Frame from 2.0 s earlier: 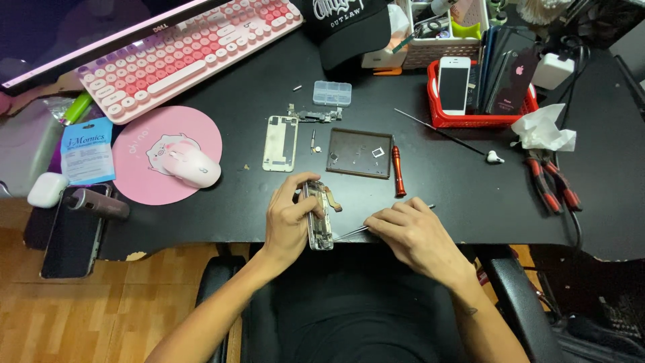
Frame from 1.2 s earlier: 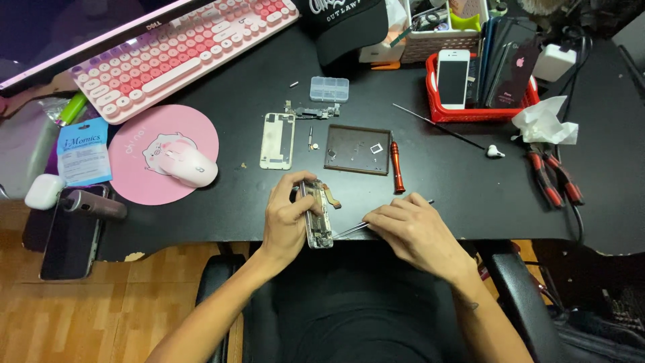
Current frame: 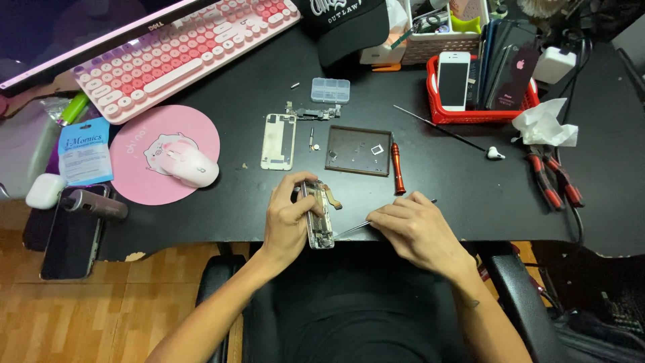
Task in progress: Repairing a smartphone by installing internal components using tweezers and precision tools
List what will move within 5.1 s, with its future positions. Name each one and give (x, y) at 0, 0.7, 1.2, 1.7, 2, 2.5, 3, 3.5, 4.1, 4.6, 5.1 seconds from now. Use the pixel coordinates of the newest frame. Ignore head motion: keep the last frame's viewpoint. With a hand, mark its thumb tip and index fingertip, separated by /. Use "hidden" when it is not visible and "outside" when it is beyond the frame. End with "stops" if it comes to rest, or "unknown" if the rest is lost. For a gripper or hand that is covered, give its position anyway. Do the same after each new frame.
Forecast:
metal tweezers: (383, 220) (372, 210) (370, 211) (369, 211) (369, 212) (369, 212) (369, 212) (369, 213) (377, 211) stops

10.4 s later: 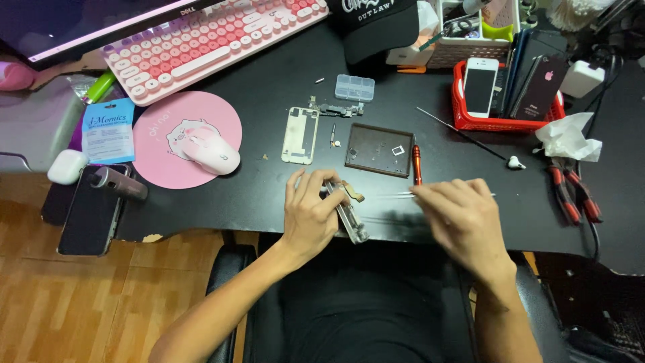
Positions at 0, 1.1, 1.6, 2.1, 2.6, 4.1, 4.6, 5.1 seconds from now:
opened smartphone chassis: (346, 213) (372, 225) (372, 226) (369, 228) (371, 230) (365, 226) stops
metal tweezers: (431, 195) (428, 236) (427, 237) (412, 230) (422, 240) (444, 171) (432, 163) (427, 165)
left hand: (330, 195)/(340, 206) (372, 236)/(367, 225) (368, 238)/(372, 221) (364, 232)/(366, 224) (366, 227)/(373, 221) (370, 238)/(382, 233) stops
right hand: (425, 203)/(411, 195) (409, 228)/(399, 221) (401, 236)/(396, 213) (384, 245)/(380, 214) (395, 254)/(387, 222) (433, 170)/(431, 165) (425, 162)/(420, 162) (421, 161)/(414, 161)

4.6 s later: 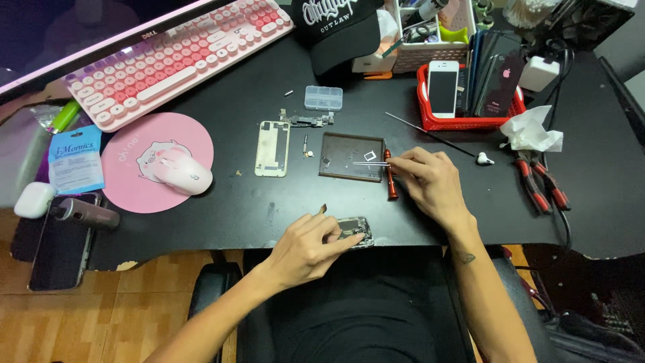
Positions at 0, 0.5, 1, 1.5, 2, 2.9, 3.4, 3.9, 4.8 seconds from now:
metal tweezers: (402, 166) (398, 168) (398, 169) (398, 170) (403, 169) (386, 191) stops
right hand: (396, 166)/(391, 167) (392, 165)/(386, 166) (393, 169)/(385, 167) (392, 169)/(383, 168) (394, 169)/(388, 173) (383, 198)/(373, 197) stops

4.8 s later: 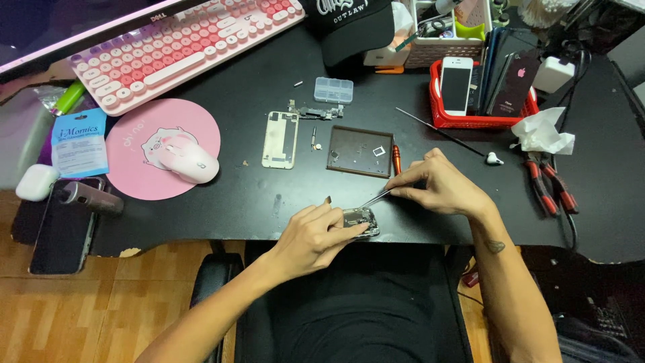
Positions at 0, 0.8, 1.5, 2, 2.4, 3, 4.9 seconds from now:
metal tweezers: (393, 188) (393, 187) (393, 187) (392, 188) (392, 188) (404, 176) (451, 162)
right hand: (391, 195)/(381, 190) (391, 196)/(381, 191) (390, 196)/(380, 191) (389, 196)/(381, 191) (389, 197)/(381, 192) (393, 183)/(384, 179) outside/(296, 358)

